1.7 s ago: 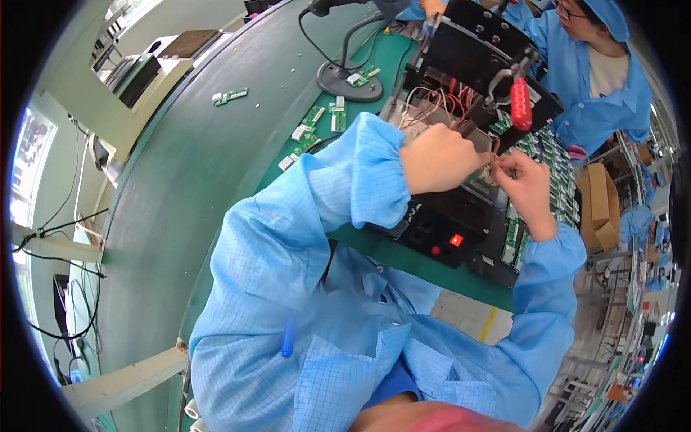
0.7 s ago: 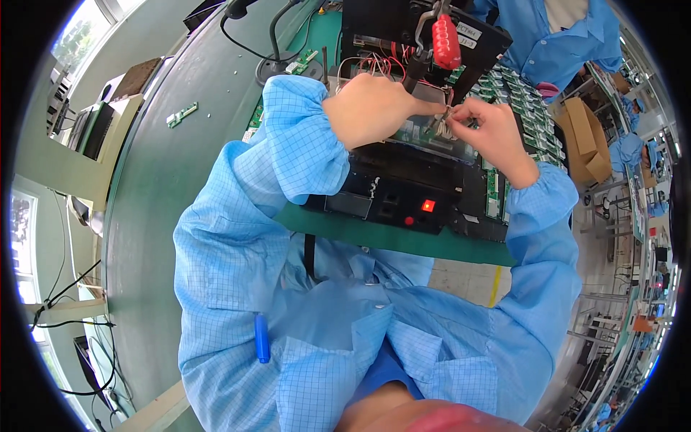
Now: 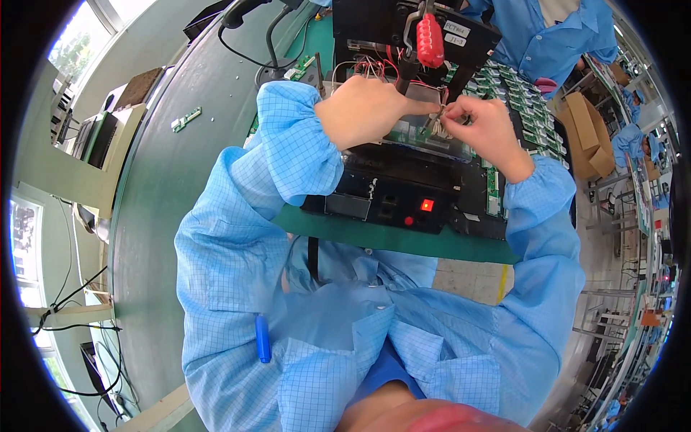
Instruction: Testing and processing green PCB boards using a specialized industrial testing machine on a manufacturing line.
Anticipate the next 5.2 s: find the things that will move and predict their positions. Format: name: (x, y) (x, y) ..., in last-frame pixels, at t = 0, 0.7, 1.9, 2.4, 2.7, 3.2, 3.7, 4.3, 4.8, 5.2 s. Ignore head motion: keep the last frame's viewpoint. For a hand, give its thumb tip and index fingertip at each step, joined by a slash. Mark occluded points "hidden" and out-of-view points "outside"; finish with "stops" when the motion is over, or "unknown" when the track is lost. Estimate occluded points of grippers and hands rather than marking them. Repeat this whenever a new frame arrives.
left hand: (380, 110)/(436, 106) (397, 113)/(442, 103) (396, 115)/(434, 114) (397, 114)/(434, 111) (399, 115)/(435, 111) (397, 115)/(437, 113) (398, 116)/(437, 113) (396, 114)/(435, 112) (402, 118)/(435, 112) (419, 154)/(442, 123)
right hand: (448, 121)/(455, 119) (455, 118)/(460, 112) (440, 124)/(446, 121) (443, 122)/(447, 119) (442, 124)/(449, 120) (448, 120)/(449, 116) (448, 120)/(450, 117) (443, 121)/(448, 119) (447, 119)/(448, 116) (455, 104)/(454, 95)

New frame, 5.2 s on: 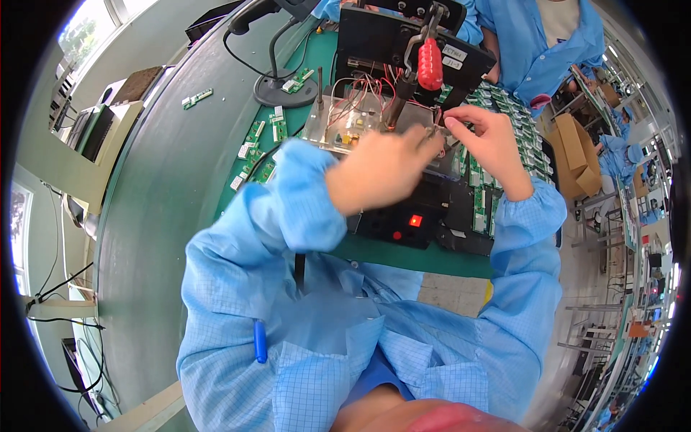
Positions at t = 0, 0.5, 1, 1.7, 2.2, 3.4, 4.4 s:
left hand: (411, 170)/(435, 141) (440, 188)/(455, 151) (439, 187)/(454, 162) (442, 199)/(456, 163) (439, 194)/(449, 168) (435, 186)/(436, 168) (435, 180)/(437, 164)
right hand: (448, 124)/(447, 115) (430, 130)/(430, 115) (429, 133)/(431, 126) (466, 140)/(466, 134) (429, 132)/(430, 121) (445, 134)/(446, 130) (444, 135)/(437, 119)

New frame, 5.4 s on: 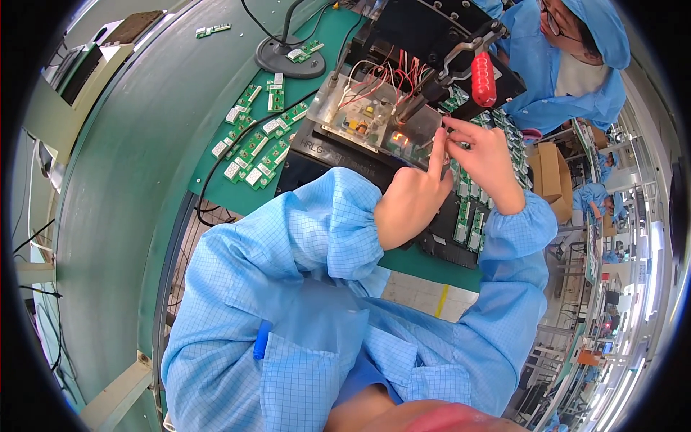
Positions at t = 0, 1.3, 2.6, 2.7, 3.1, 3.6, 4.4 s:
left hand: (430, 186)/(431, 173) (437, 200)/(450, 181) (437, 197)/(445, 183) (436, 197)/(444, 183) (435, 197)/(442, 183) (433, 198)/(451, 178) (428, 203)/(455, 174)
right hand: (451, 142)/(446, 117) (438, 135)/(436, 125) (433, 142)/(435, 134) stops

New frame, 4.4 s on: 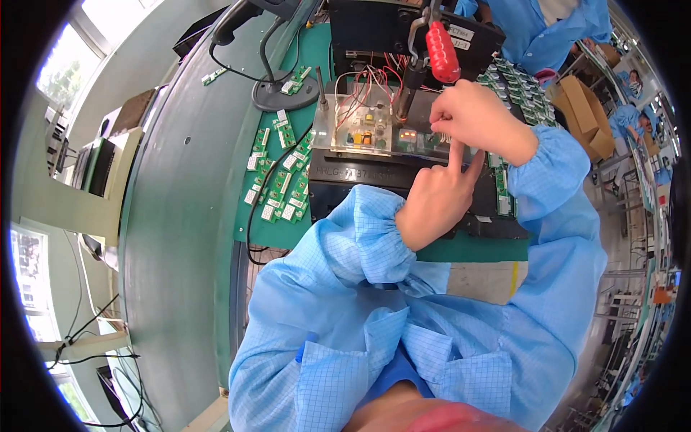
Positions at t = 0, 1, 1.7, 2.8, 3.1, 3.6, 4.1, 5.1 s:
red toggle clamp handle: (442, 52) (442, 54) (446, 69) (431, 57) (434, 59) (442, 64) (440, 61) (445, 47)
left hand: (458, 187)/(475, 150) (433, 224)/(435, 213) (413, 210)/(417, 198) (410, 204)/(414, 192) (411, 206)/(415, 194) (410, 205)/(415, 193) (420, 212)/(422, 203) (424, 202)/(418, 194)
right hand: (440, 124)/(439, 118) (458, 75)/(439, 34) (414, 91)/(426, 45) (405, 72)/(415, 37) (410, 67)/(415, 37) (405, 54)/(425, 42) (410, 47)/(436, 47) (429, 37)/(447, 33)

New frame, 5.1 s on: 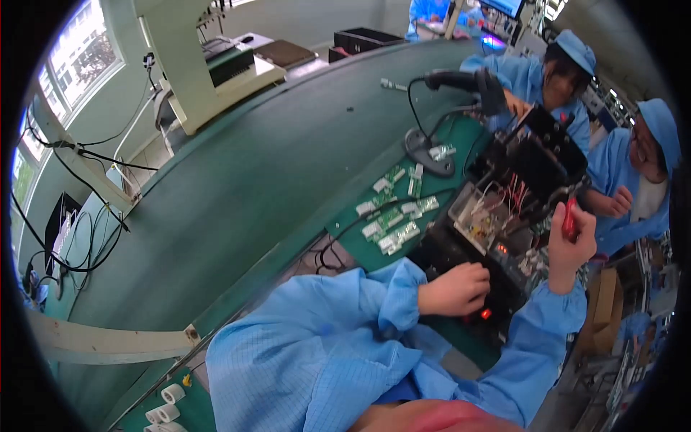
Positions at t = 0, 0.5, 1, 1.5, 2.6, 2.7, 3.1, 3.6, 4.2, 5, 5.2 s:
clear acrylic press plate with wires: (501, 232) (501, 232) (501, 232) (513, 241) (516, 227) stops
green circuit board with white connectors: hidden hidden (513, 269) (513, 269) (523, 276) (519, 290) (423, 201) (292, 141) (336, 155) stops
green circuit board with white connectors: (389, 178) (389, 178) (389, 178) (389, 178) (389, 178) (389, 178) (389, 178) (389, 178) (389, 179) (509, 275) (509, 276)
left hand: (480, 304)/(480, 296) (480, 303)/(483, 298) (476, 297)/(479, 294) (478, 292)/(481, 289) (494, 268)/(506, 258) (495, 273)/(504, 269) (395, 205)/(396, 197) (286, 130)/(281, 134) (376, 182)/(367, 177) (495, 281)/(507, 263) (499, 284)/(510, 263)
right hand: (561, 205)/(571, 209) (559, 227)/(575, 210) (554, 223)/(571, 208) (588, 182)/(594, 175) (506, 339)/(495, 346) (503, 341)/(490, 348) (500, 349)/(488, 355) (500, 349)/(489, 354) (497, 349)/(488, 352) stops

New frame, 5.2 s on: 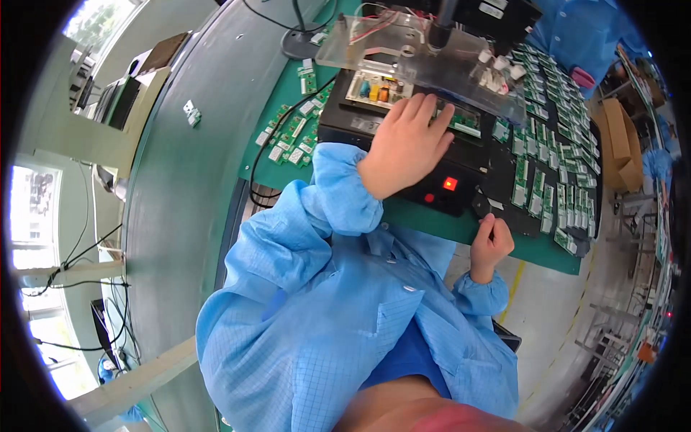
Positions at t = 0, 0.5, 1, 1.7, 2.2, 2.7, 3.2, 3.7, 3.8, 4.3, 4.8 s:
clear acrylic press plate with wires: (425, 59) (425, 59) (425, 59) (425, 59) (425, 59) (425, 59) (425, 59) (425, 59) (425, 59) (429, 59) (423, 84)
green circuit board with white connectors: (192, 113) (192, 113) (192, 113) (198, 102) (217, 65) outside outside (202, 115) (193, 120) (174, 127) (174, 127)
green circuit board with white connectors: (456, 122) (452, 111) stops
left hand: (449, 136)/(450, 105) (440, 122)/(443, 98) (468, 157)/(467, 116) (199, 101)/(188, 112) (226, 65)/(225, 66) outside outside (201, 119)/(200, 112) (189, 122)/(184, 114) (308, 129)/(315, 119) (406, 111)/(413, 100)
right hand: (489, 213)/(484, 227) (487, 213)/(482, 226) (486, 213)/(482, 228) (492, 211)/(487, 221) (494, 212)/(489, 223) (494, 210)/(489, 221) (496, 212)/(492, 223) (531, 199)/(522, 210) (572, 156)/(561, 163) unknown

